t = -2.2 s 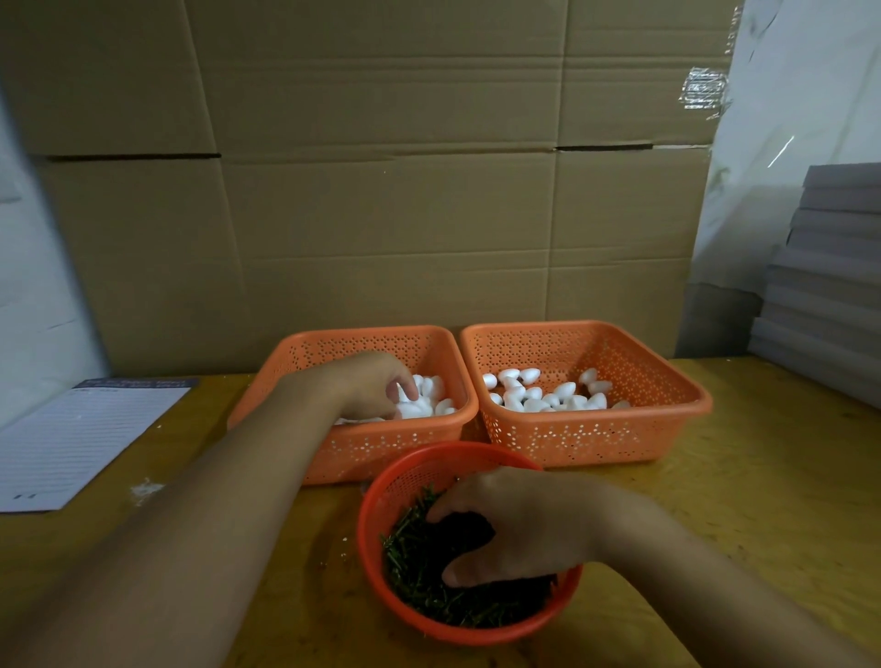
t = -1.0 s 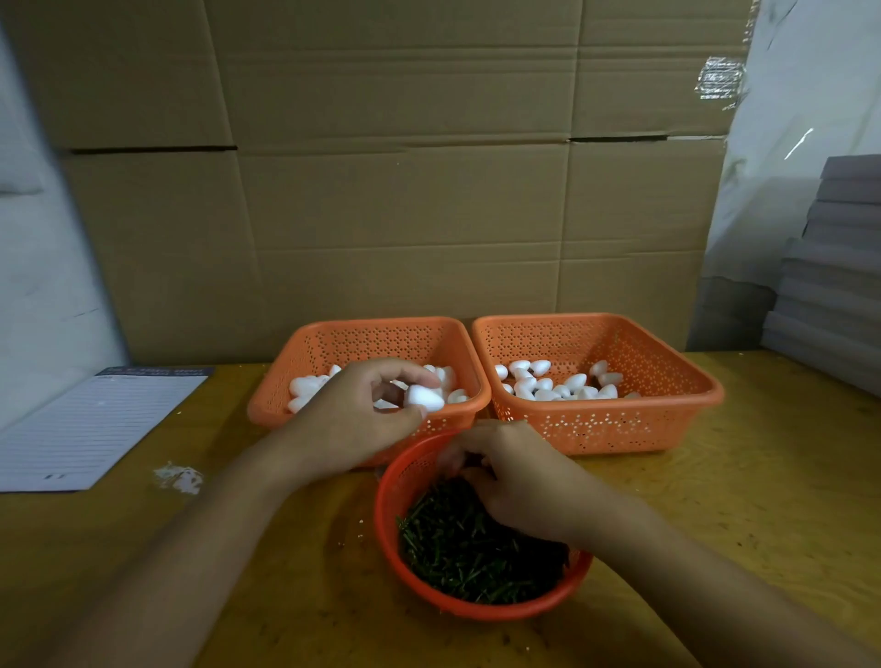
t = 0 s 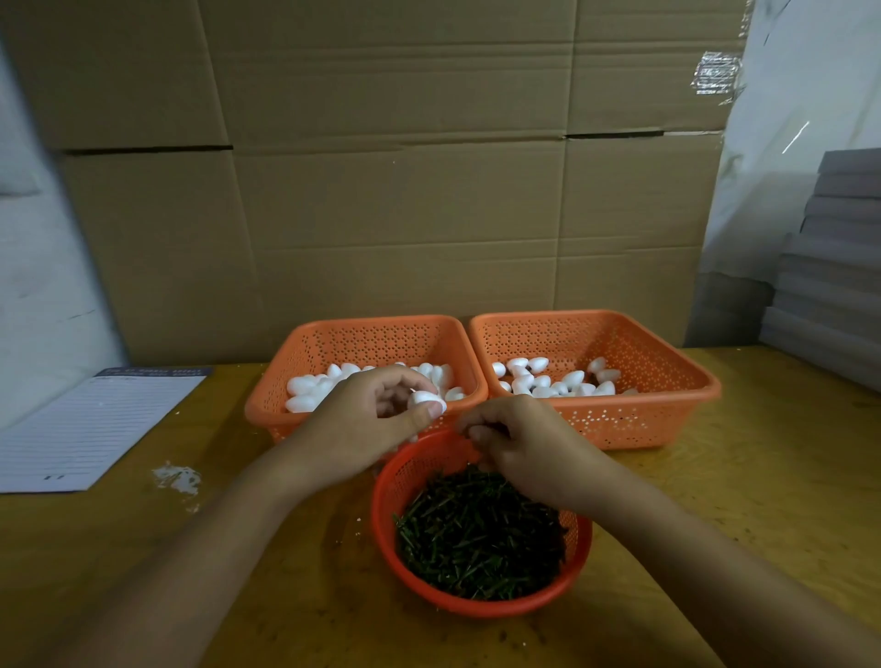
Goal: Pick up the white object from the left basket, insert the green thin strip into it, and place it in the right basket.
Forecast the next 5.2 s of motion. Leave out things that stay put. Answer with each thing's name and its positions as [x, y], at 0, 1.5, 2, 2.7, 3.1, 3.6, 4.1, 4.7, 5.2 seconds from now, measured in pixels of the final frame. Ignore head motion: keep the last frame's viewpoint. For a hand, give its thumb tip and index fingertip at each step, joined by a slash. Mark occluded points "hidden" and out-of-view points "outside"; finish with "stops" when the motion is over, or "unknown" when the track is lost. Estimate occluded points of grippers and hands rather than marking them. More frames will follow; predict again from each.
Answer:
white foam egg: [429, 404] [425, 392] [428, 398] [425, 380] [424, 387] [432, 395] [428, 394] [434, 399] [441, 406]
thin green strip: hidden hidden hidden [458, 433] [458, 433] [463, 398] [468, 386] [458, 395] [459, 402]
left hand: [442, 407]/[440, 397] [422, 388]/[440, 374] [430, 405]/[440, 380] [430, 374]/[437, 365] [423, 362]/[439, 386] [431, 397]/[428, 378] [431, 406]/[438, 375] [439, 418]/[442, 382] [448, 422]/[450, 390]
right hand: [475, 428]/[454, 437] [471, 413]/[457, 415] [467, 418]/[452, 416] [464, 425]/[453, 423] [461, 422]/[450, 421] [475, 399]/[462, 395] [480, 377]/[468, 387] [469, 385]/[467, 398] [461, 396]/[458, 410]

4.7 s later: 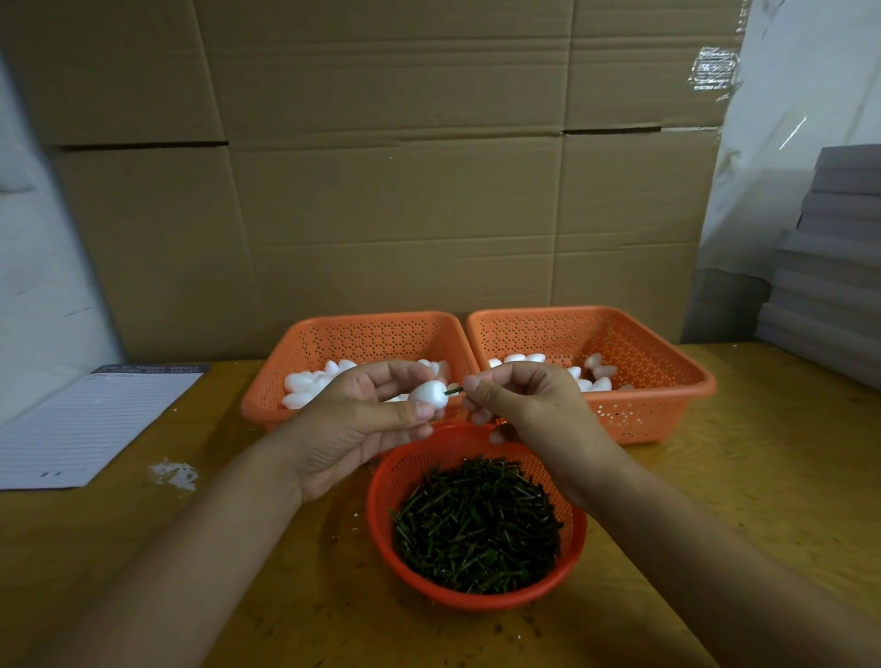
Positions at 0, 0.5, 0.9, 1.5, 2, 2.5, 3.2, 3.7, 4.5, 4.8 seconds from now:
white foam egg: [429, 395] [437, 402] [428, 392] [427, 394] [443, 391] [446, 381] [443, 375] [435, 375] [445, 371] [448, 377]
left hand: [435, 413]/[438, 378] [444, 418]/[445, 386] [441, 402]/[442, 375] [436, 403]/[442, 375] [450, 400]/[451, 372] [445, 388]/[449, 364] [433, 387]/[452, 364] [441, 392]/[443, 365] [437, 376]/[437, 356] [445, 388]/[444, 363]
right hand: [465, 381]/[463, 394] [456, 392]/[454, 406] [462, 389]/[454, 395] [457, 401]/[451, 408] [440, 417]/[441, 433] [448, 406]/[446, 427] [445, 408]/[435, 424] [463, 384]/[457, 392] [450, 402]/[445, 414] [445, 405]/[439, 423]

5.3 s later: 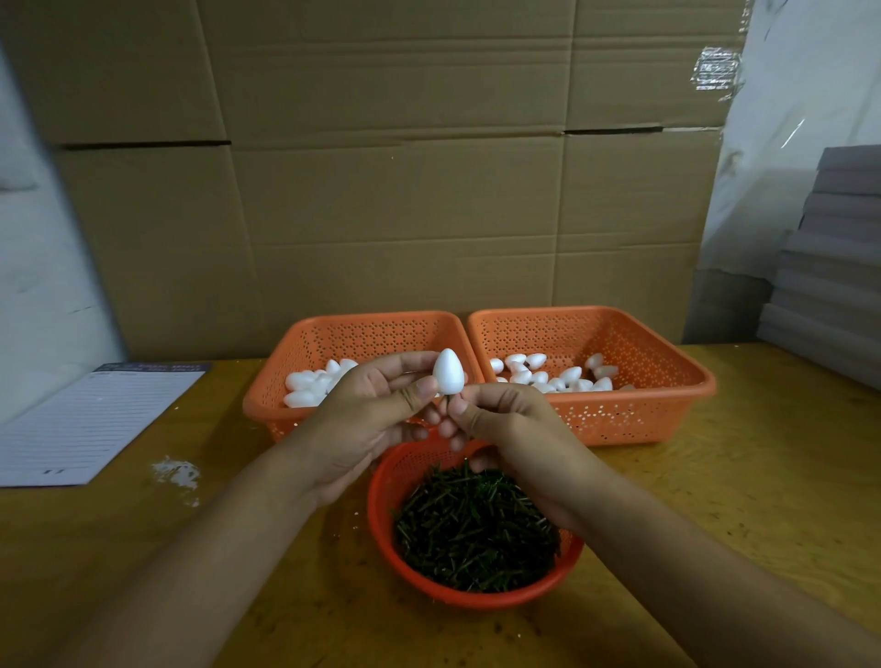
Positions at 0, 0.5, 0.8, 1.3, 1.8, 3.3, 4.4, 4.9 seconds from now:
white foam egg: [449, 372] [445, 370] [447, 374] [436, 368] [562, 341] hidden hidden hidden
thin green strip: [449, 399] [448, 396] [447, 402] [457, 382] [576, 343] hidden hidden hidden
left hand: [436, 384]/[450, 361] [440, 385]/[443, 355] [433, 385]/[449, 362] [439, 384]/[439, 355] [354, 355]/[363, 347] [380, 389]/[395, 369] [440, 409]/[453, 375] [440, 389]/[451, 348]
right hand: [447, 404]/[438, 424] [447, 401]/[441, 416] [445, 406]/[437, 425] [460, 385]/[453, 397] [583, 343]/[578, 362] [458, 523]/[436, 489] stops

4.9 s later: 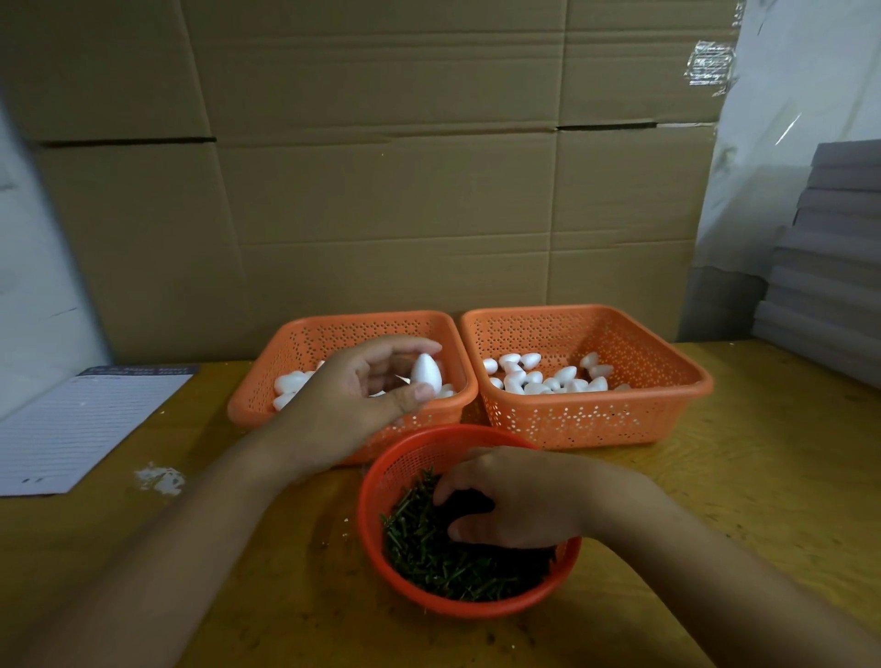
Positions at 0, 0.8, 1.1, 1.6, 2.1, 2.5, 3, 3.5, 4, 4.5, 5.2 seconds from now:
thin green strip: hidden hidden hidden hidden [451, 508] [439, 471] [448, 441] [460, 376] [454, 375] [460, 382] [462, 387]
left hand: [430, 392]/[441, 350] [415, 343]/[447, 374] [433, 373]/[445, 340] [437, 377]/[450, 353] [418, 348]/[438, 347] [417, 350]/[432, 351] [420, 352]/[435, 344] [428, 370]/[431, 348] [424, 377]/[427, 347] [439, 389]/[433, 361] [447, 393]/[442, 365]
right hand: [447, 525]/[426, 494] [447, 525]/[426, 494] [447, 526]/[426, 494] [446, 525]/[425, 493] [457, 500]/[438, 498] [448, 462]/[437, 464] [453, 439]/[438, 429] [475, 377]/[465, 376] [470, 381]/[467, 373] [471, 384]/[467, 375] [470, 391]/[463, 381]

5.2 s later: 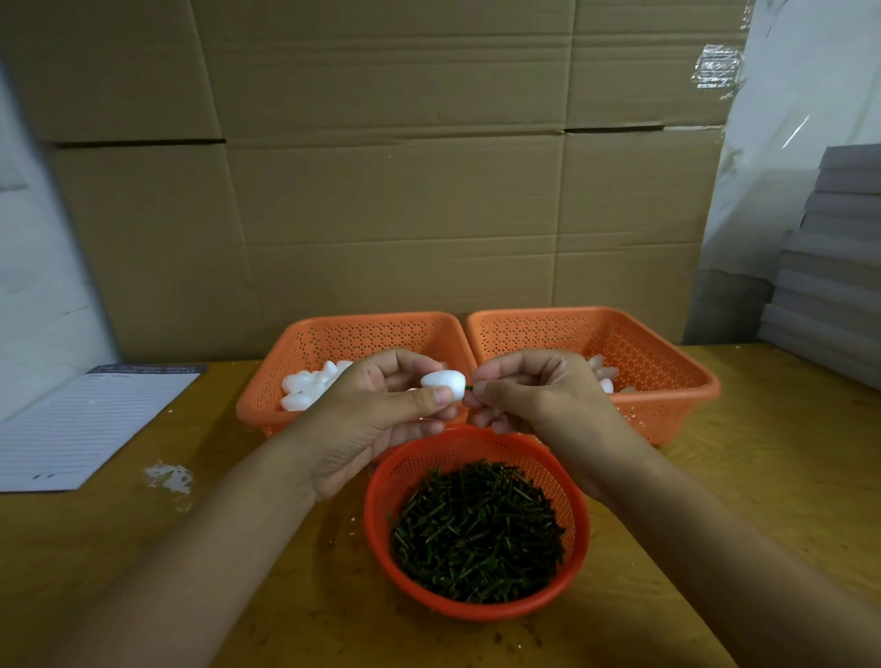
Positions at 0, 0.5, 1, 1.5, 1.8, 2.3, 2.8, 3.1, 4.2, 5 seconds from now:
white foam egg: [443, 386] [433, 369] [445, 373] [452, 375] [450, 369] [449, 370] [451, 362] [448, 366] [451, 374] [560, 332]
thin green strip: [469, 388] [462, 377] [448, 399] [452, 402] [450, 397] [448, 400] [456, 388] [452, 393] hidden hidden
left hand: [456, 393]/[450, 366] [442, 383]/[436, 352] [448, 383]/[447, 344] [457, 387]/[453, 362] [442, 379]/[456, 359] [438, 379]/[466, 364] [454, 380]/[450, 335] [449, 383]/[452, 351] [460, 393]/[456, 351] [353, 363]/[362, 355]
right hand: [478, 392]/[471, 382] [463, 393]/[458, 395] [448, 412]/[441, 419] [446, 408]/[442, 428] [454, 403]/[439, 421] [449, 405]/[438, 427] [455, 396]/[449, 406] [454, 397]/[448, 409] [446, 398]/[452, 430] [545, 349]/[533, 356]

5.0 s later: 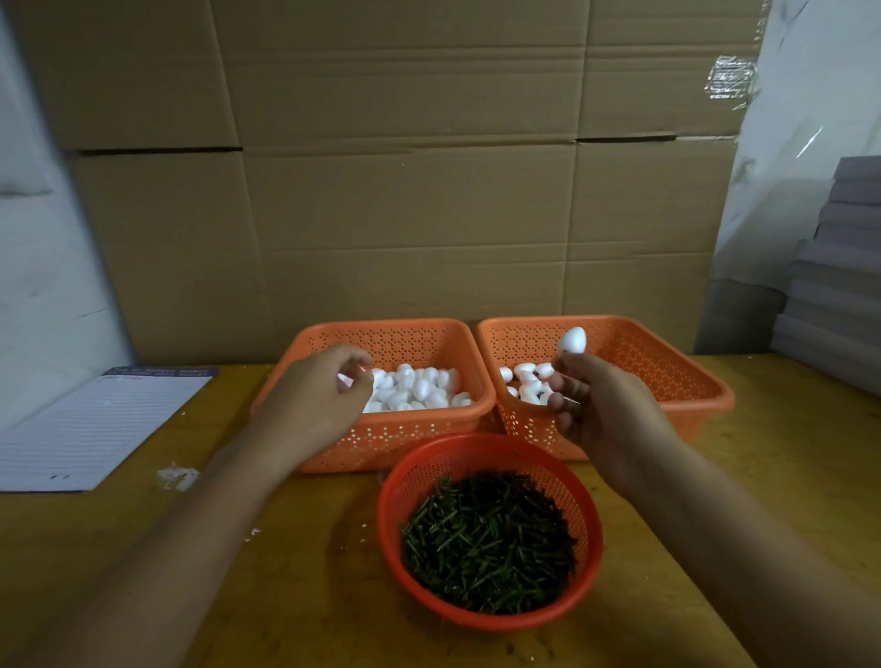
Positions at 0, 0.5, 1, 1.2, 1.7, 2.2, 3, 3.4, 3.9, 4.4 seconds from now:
white foam egg: hidden hidden hidden hidden hidden [416, 378] [424, 386] stops
thin green strip: hidden hidden hidden hidden hidden hidden hidden hidden [462, 518] [456, 484]
left hand: [366, 369]/[375, 362] [370, 385]/[378, 397] [392, 393]/[391, 381] [408, 405]/[404, 388] [413, 403]/[418, 385] [414, 390]/[438, 355] [433, 401]/[438, 360] [422, 366]/[439, 386] [439, 403]/[445, 365] [444, 413]/[436, 370]
right hand: [558, 359]/[546, 365] [527, 380]/[511, 376] [456, 562]/[427, 519] [458, 564]/[428, 522] [457, 566]/[429, 523] [458, 564]/[428, 521] [457, 562]/[426, 522] [457, 562]/[427, 520] [470, 505]/[444, 507] [475, 470]/[444, 475]

